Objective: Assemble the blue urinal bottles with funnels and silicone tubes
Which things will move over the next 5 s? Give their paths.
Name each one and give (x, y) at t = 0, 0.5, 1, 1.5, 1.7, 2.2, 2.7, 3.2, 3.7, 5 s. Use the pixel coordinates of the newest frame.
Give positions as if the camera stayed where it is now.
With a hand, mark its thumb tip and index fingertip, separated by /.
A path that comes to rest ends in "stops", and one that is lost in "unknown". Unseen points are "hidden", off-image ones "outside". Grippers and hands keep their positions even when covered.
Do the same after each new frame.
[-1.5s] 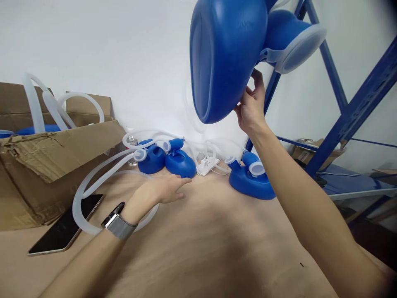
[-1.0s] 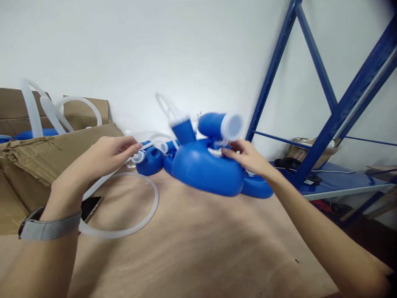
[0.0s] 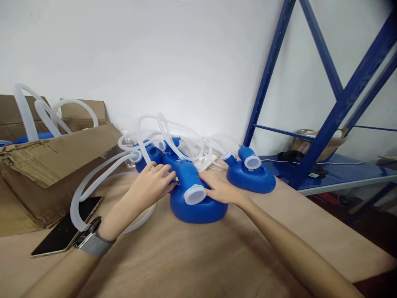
blue urinal bottle: (198, 206) (195, 206) (197, 206) (204, 205) (202, 205) (202, 205) (203, 206) (203, 204) (205, 200) (209, 198)
blue funnel: (189, 179) (190, 177) (191, 176) (199, 177) (198, 178) (197, 177) (197, 178) (197, 175) (195, 172) (195, 170)
silicone tube with connector cap: (142, 139) (136, 144) (133, 142) (136, 142) (136, 145) (162, 159) stops
small white ring: hidden hidden hidden (169, 185) (169, 185) (172, 182) (174, 184) (157, 183) (170, 195) (170, 195)
translucent lid with strap: (195, 195) (195, 195) (195, 195) (195, 195) (195, 195) (195, 195) (195, 195) (195, 195) (195, 195) (179, 184)
left hand: (175, 182)/(171, 179) (167, 178)/(168, 184) (171, 164)/(165, 171) (150, 151)/(148, 159) (154, 169)/(149, 176) (177, 191)/(167, 189) (177, 191)/(164, 193) (165, 189)/(154, 192) unknown
right hand: (196, 188)/(192, 180) (194, 192)/(185, 176) (192, 189)/(185, 177) (202, 188)/(195, 181) (201, 188)/(195, 181) (201, 188)/(196, 183) (202, 189)/(199, 186) (203, 188)/(197, 184) (201, 185)/(197, 153) (194, 190)/(191, 159)

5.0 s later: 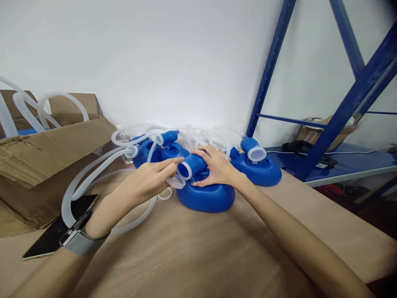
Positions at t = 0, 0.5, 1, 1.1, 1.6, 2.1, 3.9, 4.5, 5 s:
blue funnel: (194, 165) (194, 165) (189, 172) (190, 172) (197, 160) (195, 163) (212, 155) (190, 173) (185, 167)
silicone tube with connector cap: (151, 151) (151, 151) (151, 151) (151, 151) (151, 151) (151, 151) (151, 151) (167, 127) (165, 130)
large white ring: (184, 171) (184, 169) (178, 178) (179, 177) (187, 170) (184, 172) (174, 177) stops
translucent lid with strap: (176, 180) (173, 198) (163, 186) (166, 179) hidden hidden (167, 190) stops
left hand: (167, 175)/(170, 179) (157, 206)/(154, 204) (161, 187)/(164, 180) (164, 186)/(167, 174) (183, 181)/(175, 183) (191, 181)/(189, 185) (172, 178)/(171, 178) (182, 147)/(171, 168) (175, 145)/(171, 158)
right hand: (193, 185)/(189, 153) (194, 183)/(191, 153) (189, 190)/(184, 159) (188, 191)/(183, 159) (193, 166)/(189, 144) (193, 168)/(186, 152) (205, 163)/(207, 140) (195, 170)/(177, 175) (192, 155)/(188, 147)

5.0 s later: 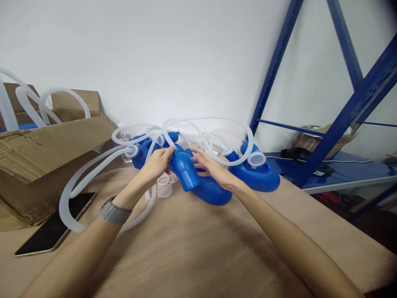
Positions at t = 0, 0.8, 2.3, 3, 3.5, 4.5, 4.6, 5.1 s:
blue funnel: (184, 169) (189, 169) (196, 171) (197, 173) (196, 172) (196, 172) (198, 172) (215, 149)
silicone tube with connector cap: (166, 131) (167, 130) (159, 123) (147, 107) (144, 106) (143, 113) stops
left hand: (175, 146)/(170, 159) (183, 146)/(174, 162) (185, 164)/(189, 159) (189, 174)/(172, 176) (188, 173)/(172, 176) (182, 168)/(162, 173) (180, 168)/(161, 173) (164, 179)/(166, 171)
right hand: (192, 157)/(188, 148) (185, 181)/(188, 153) (196, 183)/(186, 155) (190, 185)/(187, 163) (189, 184)/(187, 163) (190, 183)/(187, 162) (191, 180)/(189, 159) (207, 158)/(212, 131)

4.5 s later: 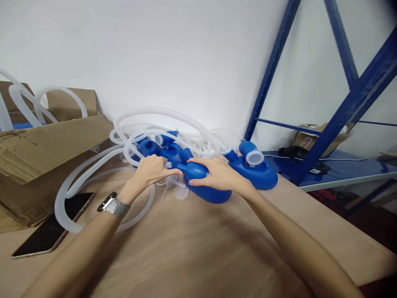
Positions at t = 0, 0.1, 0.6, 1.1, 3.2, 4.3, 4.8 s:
blue funnel: (195, 171) (198, 171) (215, 149) (217, 148) (198, 203) (201, 198) (189, 215)
silicone tube with connector cap: (143, 112) (146, 111) (145, 111) (135, 94) (49, 237) (47, 262) (40, 244)
left hand: (182, 168)/(162, 172) (180, 167)/(160, 172) (163, 179)/(166, 170) (161, 164)/(158, 158) (148, 168)/(156, 165) (176, 256)/(174, 262) (166, 183)/(168, 182)
right hand: (190, 182)/(187, 162) (191, 180)/(189, 159) (207, 157)/(212, 131) (209, 157)/(218, 129) (193, 217)/(193, 186) (199, 195)/(201, 177) (187, 233)/(182, 199)

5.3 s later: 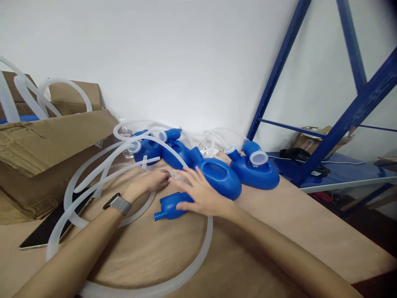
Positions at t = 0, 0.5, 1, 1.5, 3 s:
blue urinal bottle: (219, 178) (220, 184) (220, 190) (220, 190) (226, 185)
blue funnel: (176, 205) (171, 214) stops
small white ring: (168, 177) (179, 163) (189, 170) (188, 172) (196, 163)
left hand: (169, 181)/(169, 182) (182, 171)/(179, 163) (195, 179)/(194, 164) (196, 184)/(193, 168) (167, 179)/(169, 174)
right hand: (176, 203)/(170, 178) (213, 170)/(209, 163) (216, 178)/(209, 169) (215, 179)/(208, 170) (221, 173)/(216, 165)

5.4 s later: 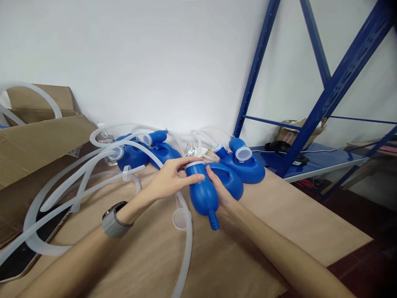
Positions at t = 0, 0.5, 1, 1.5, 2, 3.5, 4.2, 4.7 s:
blue funnel: (203, 192) (205, 194) (204, 197) (195, 170) (193, 183) (144, 195) (157, 183) (176, 183)
large white ring: (194, 164) (193, 166) (193, 169) (173, 160) (172, 175) (131, 170) (146, 165) (176, 165)
translucent lid with strap: (181, 219) (181, 219) (181, 219) (181, 219) (181, 219) (183, 217) (188, 190) (207, 172)
left hand: (206, 177)/(206, 162) (209, 179)/(202, 166) (209, 181)/(206, 170) (189, 155)/(183, 155) (177, 140)/(194, 170) (145, 191)/(151, 176) (158, 178)/(159, 170) (180, 182)/(188, 158)

